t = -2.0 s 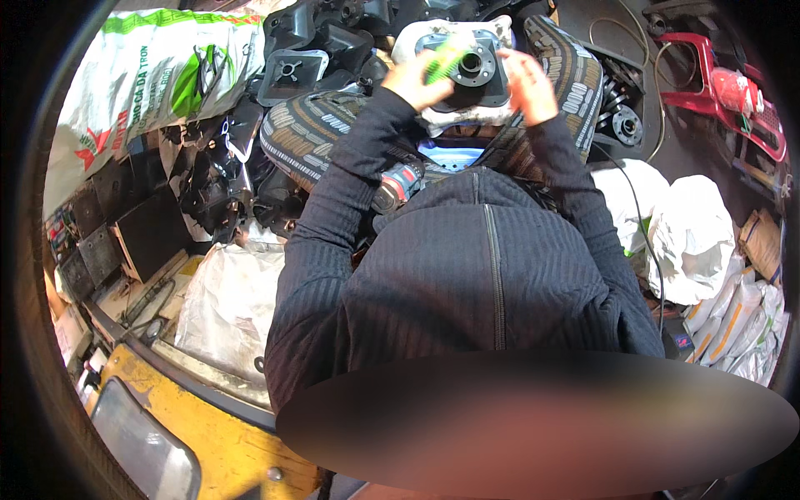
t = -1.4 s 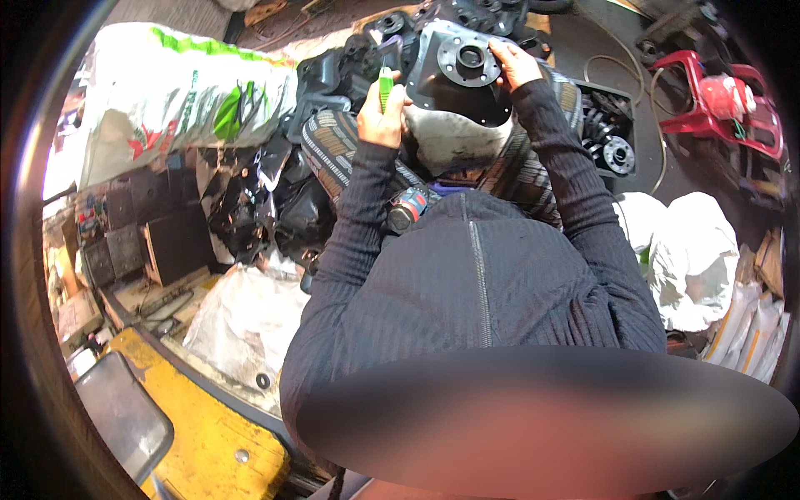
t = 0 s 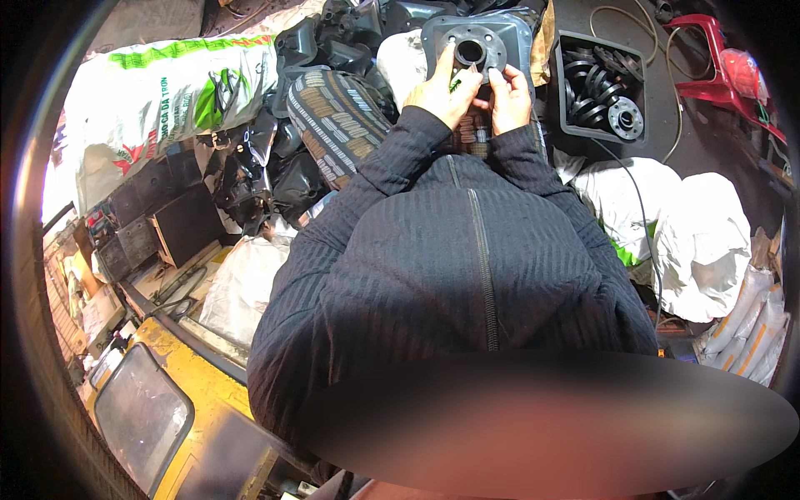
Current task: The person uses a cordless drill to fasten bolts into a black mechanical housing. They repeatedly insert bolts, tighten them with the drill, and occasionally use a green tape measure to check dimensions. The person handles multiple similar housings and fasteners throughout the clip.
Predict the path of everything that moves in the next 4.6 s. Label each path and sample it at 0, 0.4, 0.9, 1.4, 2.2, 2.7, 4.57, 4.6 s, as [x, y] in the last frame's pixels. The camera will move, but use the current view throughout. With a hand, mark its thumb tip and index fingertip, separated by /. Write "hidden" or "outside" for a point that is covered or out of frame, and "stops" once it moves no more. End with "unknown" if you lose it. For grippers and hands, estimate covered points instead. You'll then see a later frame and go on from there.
black housing with metal flange attached: [478, 57] [479, 56] [485, 60] [487, 71] [492, 101] [493, 98] outside outside
green utility knife: [455, 82] [445, 81] [435, 73] [437, 75] [453, 88] [447, 85] [310, 111] [308, 112]
left hand: [477, 82]/[445, 44] [469, 80]/[447, 44] [459, 79]/[452, 42] [462, 81]/[465, 45] [455, 103]/[474, 77] [444, 97]/[472, 75] [320, 102]/[298, 90] [318, 102]/[296, 91]
right hand: [492, 73]/[496, 66] [487, 74]/[492, 66] [496, 67]/[494, 59] [501, 61]/[495, 56] [478, 71]/[472, 73] [547, 81]/[551, 87] outside outside

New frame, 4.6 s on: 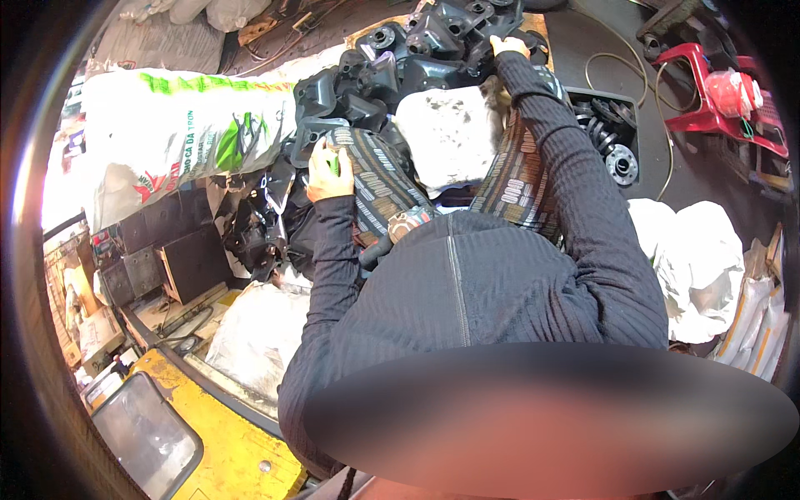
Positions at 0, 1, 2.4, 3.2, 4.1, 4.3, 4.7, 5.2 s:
green utility knife: [334, 161] [469, 88] [584, 410] hidden hidden hidden hidden hidden
black plastic housing: hidden hidden hidden hidden [320, 94] [321, 80] [432, 105] [451, 129]
round metal flange with holes: [621, 165] [621, 165] [621, 165] [621, 165] [621, 165] [621, 165] [617, 158] [545, 115]
left hand: [344, 152]/[324, 139] [472, 107]/[467, 91] [583, 388]/[588, 408] [292, 273]/[264, 266] [311, 96]/[299, 96] [308, 79]/[296, 84] [406, 104]/[402, 94] [450, 134]/[446, 121]
right hand: [489, 35]/[503, 42] [428, 125]/[425, 120] [628, 334]/[631, 337] [457, 121]/[458, 128] [554, 90]/[544, 77] [650, 123]/[654, 124] [622, 162]/[630, 167] [563, 113]/[570, 106]

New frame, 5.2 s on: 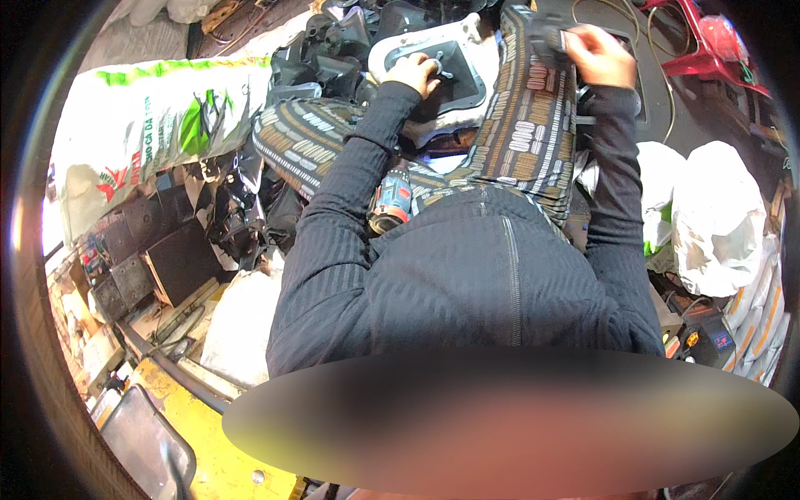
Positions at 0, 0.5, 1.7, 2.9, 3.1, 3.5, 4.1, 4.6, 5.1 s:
round metal flange with holes: [550, 40] [433, 68] stops
handful of silver screws: hidden hidden hidden hidden [328, 258] [352, 132] [445, 117] stops
left hand: [437, 82]/[431, 69] [281, 238]/[277, 242] [399, 231]/[396, 234] [386, 248]/[388, 246] [318, 261]/[320, 254] [337, 142]/[341, 128] [437, 114]/[438, 102] [435, 104]/[435, 91] [435, 109]/[438, 99]
right hand: [567, 45]/[573, 38] [447, 52]/[456, 40] [507, 22]/[500, 16] [314, 119]/[299, 138] [299, 126]/[286, 144] [344, 95]/[320, 117] [437, 89]/[419, 94] [441, 83]/[422, 88] [434, 86]/[420, 94]

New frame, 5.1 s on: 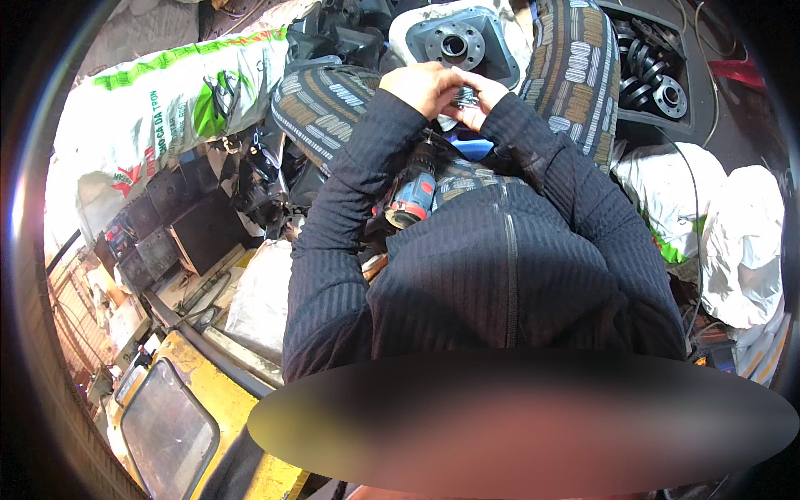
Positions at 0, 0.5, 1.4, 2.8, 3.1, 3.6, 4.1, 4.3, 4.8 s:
handful of silver screws: [465, 99] hidden hidden hidden hidden hidden hidden hidden [491, 67]
blue and red cordless drill: [412, 196] [412, 196] [412, 196] [371, 158] [353, 66] [364, 45] [359, 29] [371, 49] [403, 49]
left hand: [457, 95]/[460, 82] [433, 31]/[428, 27] [423, 38]/[422, 37] [380, 176]/[369, 146] [375, 90]/[365, 70] [390, 70]/[378, 56] [383, 52]/[375, 49] [383, 73]/[376, 49] [394, 65]/[399, 33]
right hand: [457, 67]/[441, 75] [500, 55]/[488, 55] [466, 44]/[466, 53] [473, 44]/[484, 48] [471, 48]/[484, 53] [471, 48]/[484, 53] [470, 49]/[482, 54] [469, 50]/[481, 54] [470, 56]/[477, 62]

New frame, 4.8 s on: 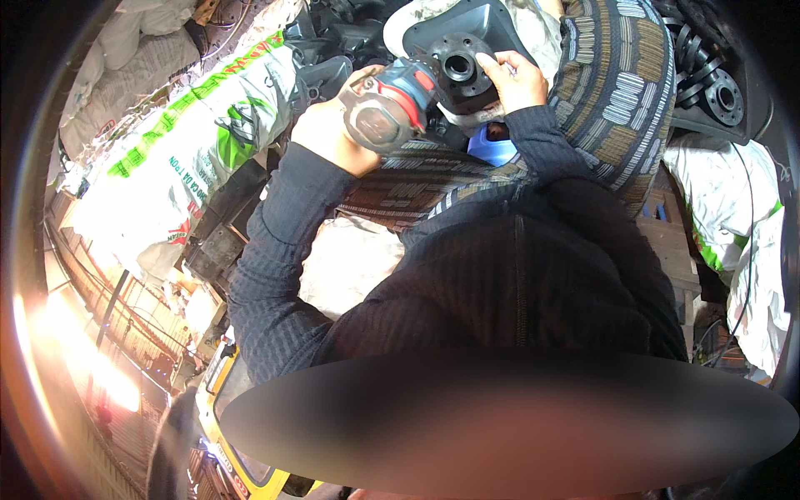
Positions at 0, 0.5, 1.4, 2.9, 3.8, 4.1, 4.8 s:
handful of silver screws: [508, 67] [507, 71] [523, 57] [509, 101] [507, 110] [509, 123] hidden
blue and red cordless drill: [390, 106] [374, 91] [361, 103] [411, 158] [400, 165] [400, 150] [431, 115]
left hand: [387, 126]/[382, 82] [373, 116]/[367, 91] [380, 124]/[374, 95] [440, 192]/[421, 155] [421, 193]/[408, 152] [425, 183]/[404, 135] [426, 144]/[417, 108]
right hand: [480, 60]/[492, 59] [480, 61]/[493, 61] [496, 45]/[498, 39] [499, 65]/[485, 62] [485, 82]/[474, 78] [491, 90]/[483, 89] [480, 82]/[480, 85]

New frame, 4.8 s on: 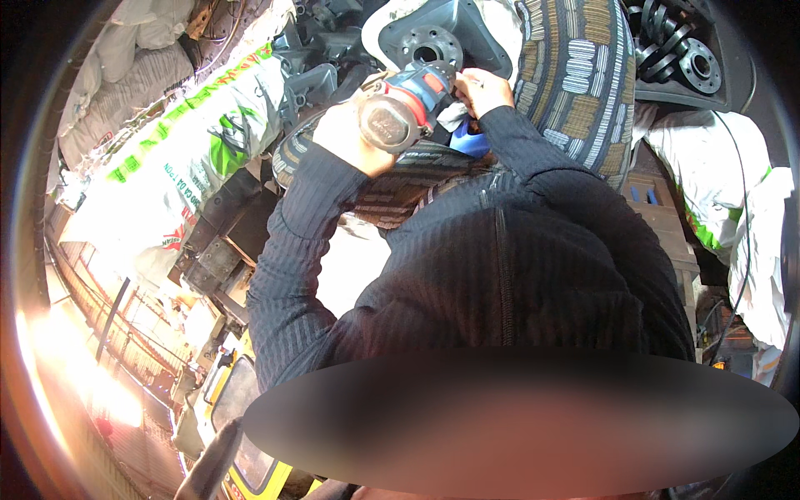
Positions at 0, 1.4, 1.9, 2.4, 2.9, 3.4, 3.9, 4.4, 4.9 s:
black plastic housing: [444, 47] [433, 62] [433, 62] [433, 62] [433, 62] [439, 55] stops
handful of silver screws: hidden [473, 105] [472, 104] [470, 112] [467, 120] hidden hidden hidden hidden
blue and red cordless drill: [402, 106] [380, 168] [359, 177] [347, 169] [358, 184] [360, 121] [375, 121] [377, 107] [362, 96]
left hand: [398, 133]/[388, 100] [409, 196]/[388, 163] [393, 200]/[377, 168] [378, 202]/[364, 179] [371, 208]/[358, 169] [376, 155]/[360, 130] [379, 145]/[363, 108] [384, 134]/[369, 110] [387, 125]/[371, 98]
right hand: [454, 76]/[455, 79] [463, 82]/[439, 84] [454, 81]/[439, 83] [448, 94]/[440, 93] [443, 98]/[436, 101] [457, 71]/[458, 81] [453, 69]/[452, 81] [452, 66]/[452, 79] [450, 63]/[452, 76]

